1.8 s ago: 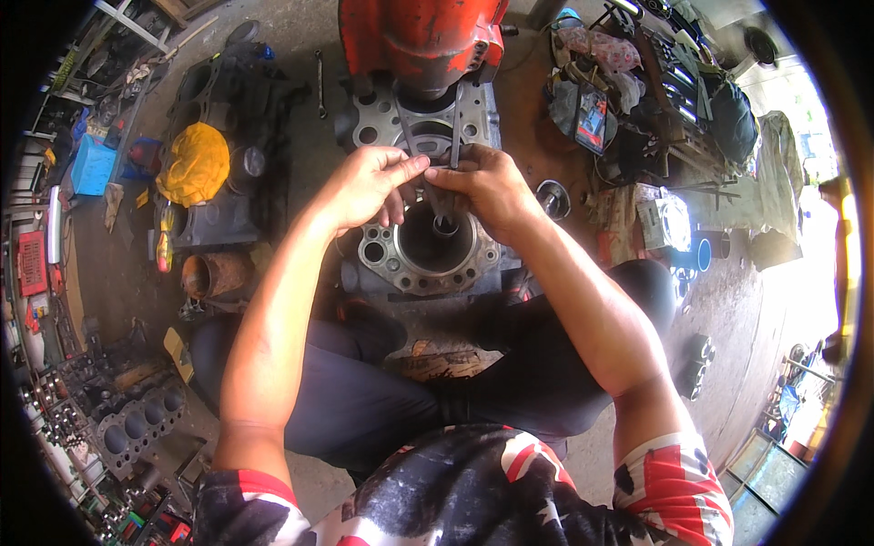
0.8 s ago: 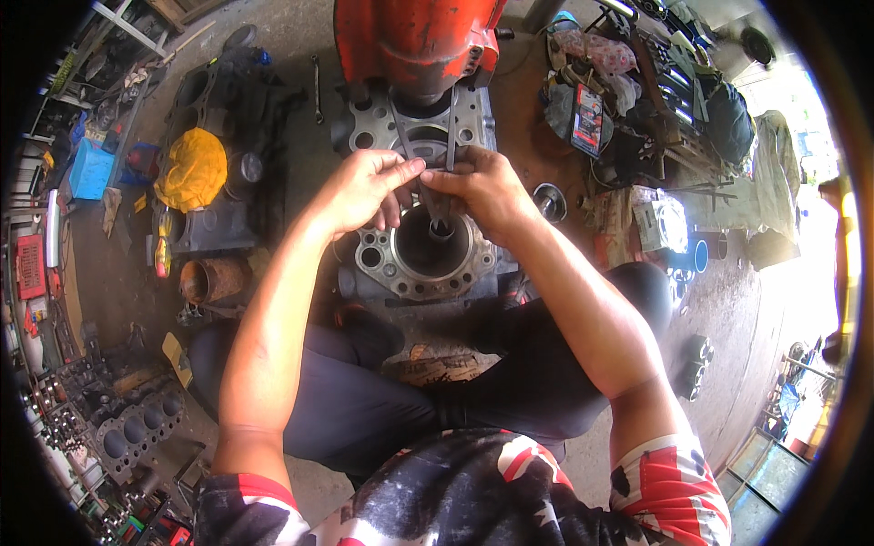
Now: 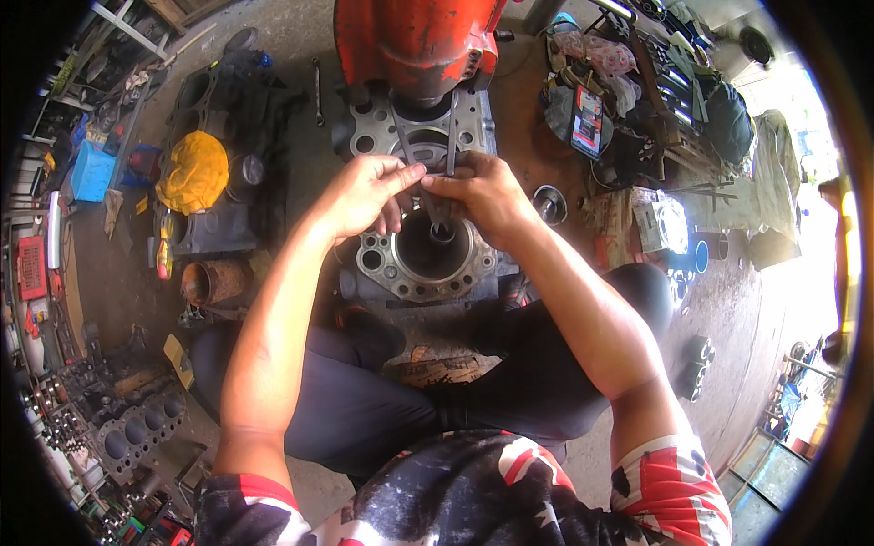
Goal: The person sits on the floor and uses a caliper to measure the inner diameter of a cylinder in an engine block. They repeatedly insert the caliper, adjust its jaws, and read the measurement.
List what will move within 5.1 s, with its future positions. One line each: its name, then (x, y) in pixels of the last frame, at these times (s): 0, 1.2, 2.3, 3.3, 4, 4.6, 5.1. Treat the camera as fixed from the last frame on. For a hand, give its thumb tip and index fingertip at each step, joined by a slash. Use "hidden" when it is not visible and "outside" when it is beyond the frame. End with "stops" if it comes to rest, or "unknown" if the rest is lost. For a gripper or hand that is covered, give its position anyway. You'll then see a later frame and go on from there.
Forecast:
metal spring caliper: (451, 162) (451, 163) (447, 163) (449, 161) (450, 162) (462, 321) (461, 309)
left hand: (422, 167)/(409, 194) (420, 168)/(412, 193) (418, 166)/(407, 192) (419, 167)/(409, 192) (422, 166)/(411, 192) (430, 336)/(423, 348) (435, 323)/(425, 337)
right hand: (427, 178)/(436, 168) (426, 179)/(436, 169) (423, 178)/(434, 169) (424, 177)/(435, 169) (426, 177)/(436, 169) (435, 344)/(447, 320) (438, 332)/(448, 313)

